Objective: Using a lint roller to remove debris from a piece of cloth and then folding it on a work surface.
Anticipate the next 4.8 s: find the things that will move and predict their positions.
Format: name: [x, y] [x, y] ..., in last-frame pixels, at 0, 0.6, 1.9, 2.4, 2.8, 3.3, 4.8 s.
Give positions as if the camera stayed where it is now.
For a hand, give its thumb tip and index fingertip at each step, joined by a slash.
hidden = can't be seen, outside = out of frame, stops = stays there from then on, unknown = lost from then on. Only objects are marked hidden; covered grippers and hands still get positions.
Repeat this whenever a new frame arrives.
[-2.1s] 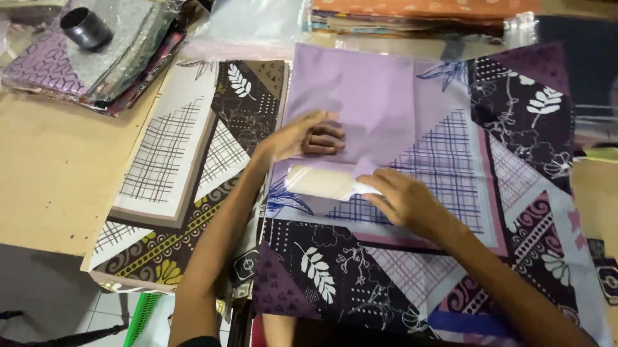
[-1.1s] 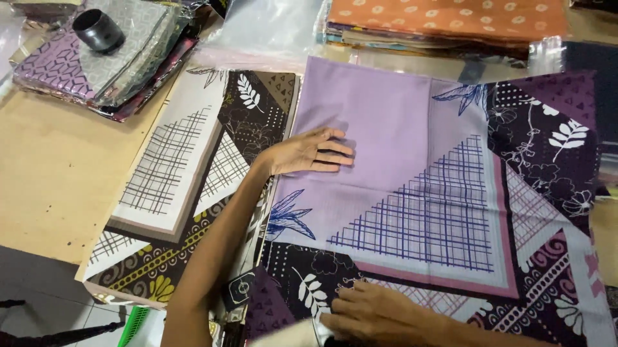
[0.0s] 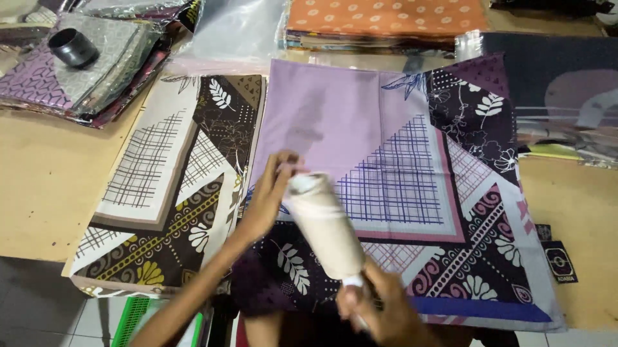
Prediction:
lint roller with white handle: [330, 236] [424, 282] [397, 203] [478, 202] [522, 211] [487, 234] [479, 304]
left hand: [288, 167]/[298, 158] [301, 256]/[295, 220] [354, 196]/[355, 151] [353, 201]/[354, 152] [353, 201]/[355, 153] [354, 201]/[355, 153] [367, 297]/[395, 229]
right hand: [348, 291]/[332, 284] [431, 329]/[420, 326] [405, 236]/[414, 226] [470, 243]/[484, 233] [514, 243]/[527, 247] [480, 273]/[496, 271] outside

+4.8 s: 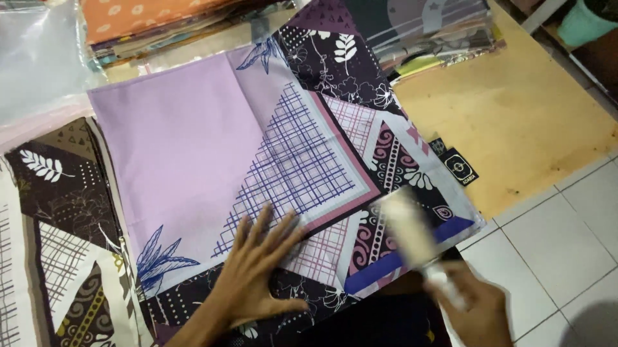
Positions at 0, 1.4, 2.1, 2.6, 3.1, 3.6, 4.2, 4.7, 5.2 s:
lint roller with white handle: [415, 239] [357, 113] outside [199, 318] outside [289, 317] [363, 279] [510, 226] [297, 198]
left hand: [309, 311]/[306, 225] [242, 219]/[220, 168] [141, 158]/[179, 148] [143, 157]/[180, 149] [173, 185]/[174, 180] [237, 317]/[217, 272] [262, 317]/[228, 269] [258, 318]/[226, 269] [268, 220]/[241, 165]
right hand: [427, 285]/[434, 276] [375, 151]/[381, 135] [260, 335]/[261, 324] [240, 290]/[232, 293] outside/[252, 340] outside/[311, 338] [385, 319]/[377, 318] [516, 262]/[490, 266] [320, 230]/[325, 211]

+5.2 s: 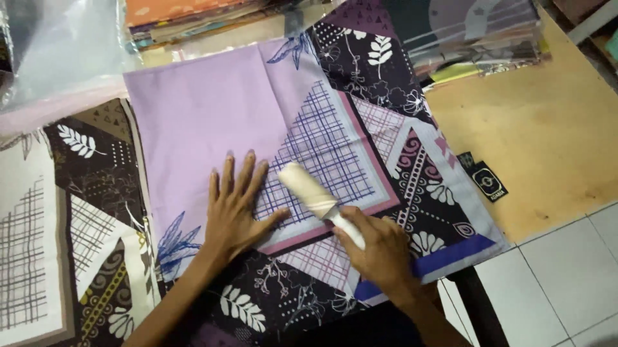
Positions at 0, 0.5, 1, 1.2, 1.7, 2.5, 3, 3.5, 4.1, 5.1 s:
lint roller with white handle: [316, 197] [399, 156] [435, 156] [376, 195] [356, 230] [480, 213] [466, 243] [478, 254] [331, 179] [407, 138]
left hand: [287, 216]/[265, 159] [288, 216]/[264, 159] [286, 220]/[263, 159] [288, 221]/[264, 160] [314, 263]/[304, 191] [312, 264]/[305, 194] [343, 320]/[355, 254] [344, 316]/[355, 253] [288, 213]/[265, 161] [282, 218]/[259, 160]
right hand: [336, 231]/[342, 213] [405, 198]/[419, 186] [435, 194]/[451, 179] [392, 235]/[399, 214] [373, 271]/[383, 246] [477, 253]/[495, 241] [473, 288]/[487, 276] [479, 301]/[498, 292] [343, 212]/[351, 195] [410, 176]/[425, 166]

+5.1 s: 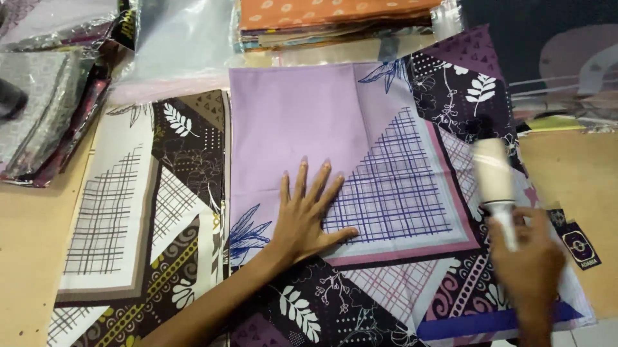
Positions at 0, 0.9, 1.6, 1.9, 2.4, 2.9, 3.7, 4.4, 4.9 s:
lint roller with white handle: [495, 183] [444, 202] [492, 193] [455, 213] [513, 221] [556, 255] [482, 311] [579, 262] [569, 253]
purple patterned cloth: [379, 195] [379, 195] [379, 195] [379, 195] [379, 195] [379, 195] [379, 195] [379, 195] [367, 187]
left hand: [355, 235]/[342, 174] [361, 238]/[346, 176] [361, 237]/[345, 177] [358, 237]/[347, 174] [357, 239]/[348, 175] [356, 238]/[347, 175] [356, 236]/[348, 176] [476, 140]/[470, 93] [486, 50]/[471, 40]
right hand: [491, 223]/[512, 216] [448, 239]/[463, 232] [487, 231]/[504, 230] [460, 257]/[475, 249] [503, 265]/[524, 264] [549, 297]/[569, 298] outside [557, 304]/[560, 301] [546, 290]/[545, 286]

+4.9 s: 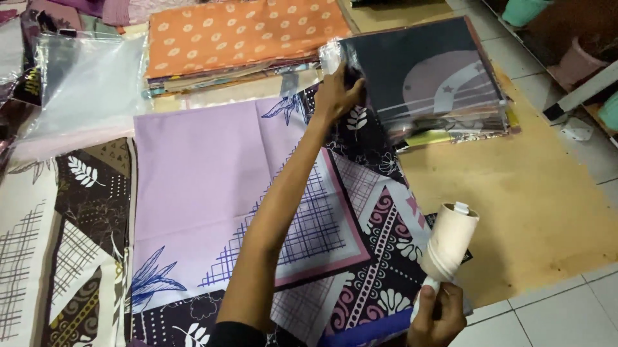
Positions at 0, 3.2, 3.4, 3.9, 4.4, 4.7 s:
lint roller with white handle: [446, 251] [321, 122] stops
purple patterned cloth: [280, 212] [310, 336] [315, 283] [310, 281] [300, 296] [300, 296]
left hand: [363, 80]/[353, 72] outside [133, 223]/[134, 225] [155, 228]/[157, 213] [245, 325]/[236, 271] [243, 319]/[225, 269]
right hand: [429, 288]/[433, 283] [471, 136]/[477, 151] [418, 144]/[423, 153] [397, 157]/[403, 161] [333, 314]/[323, 274] [409, 267]/[413, 235]

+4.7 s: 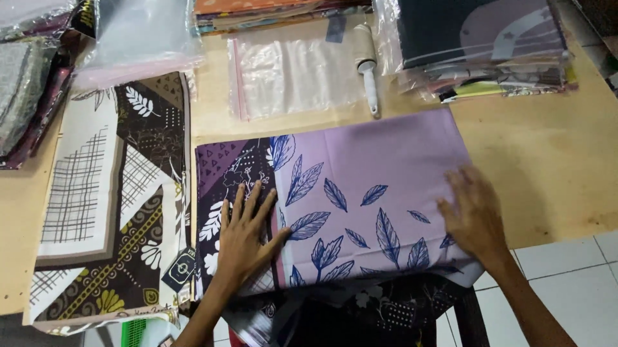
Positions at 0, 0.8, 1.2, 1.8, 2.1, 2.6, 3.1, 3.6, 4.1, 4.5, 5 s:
lint roller with white handle: [366, 65] [366, 65] [366, 65] [366, 65] [366, 65] [366, 65] [366, 65] [366, 65] [364, 53] [310, 58] [348, 58]
clear plastic bag with pink strip: [295, 70] [295, 70] [295, 70] [295, 70] [295, 70] [295, 70] [295, 70] [295, 70] [295, 70] [281, 78] [283, 78]
left hand: [288, 229]/[272, 187] [221, 291]/[193, 285] [217, 302]/[194, 306] [213, 300]/[190, 297] [211, 303]/[192, 305] [216, 305]/[187, 316] [205, 306]/[186, 306] [264, 230]/[245, 195] [256, 209]/[245, 176] [265, 281]/[258, 240] [250, 239]/[250, 200]
right hand: [441, 200]/[448, 172] [488, 253]/[522, 246] [481, 251]/[497, 250] [504, 248]/[503, 249] [514, 247]/[520, 251] [507, 250]/[522, 246] [508, 248]/[517, 249] [387, 136]/[406, 116] [363, 70]/[383, 51] [324, 83]/[334, 78] [359, 76]/[368, 69]

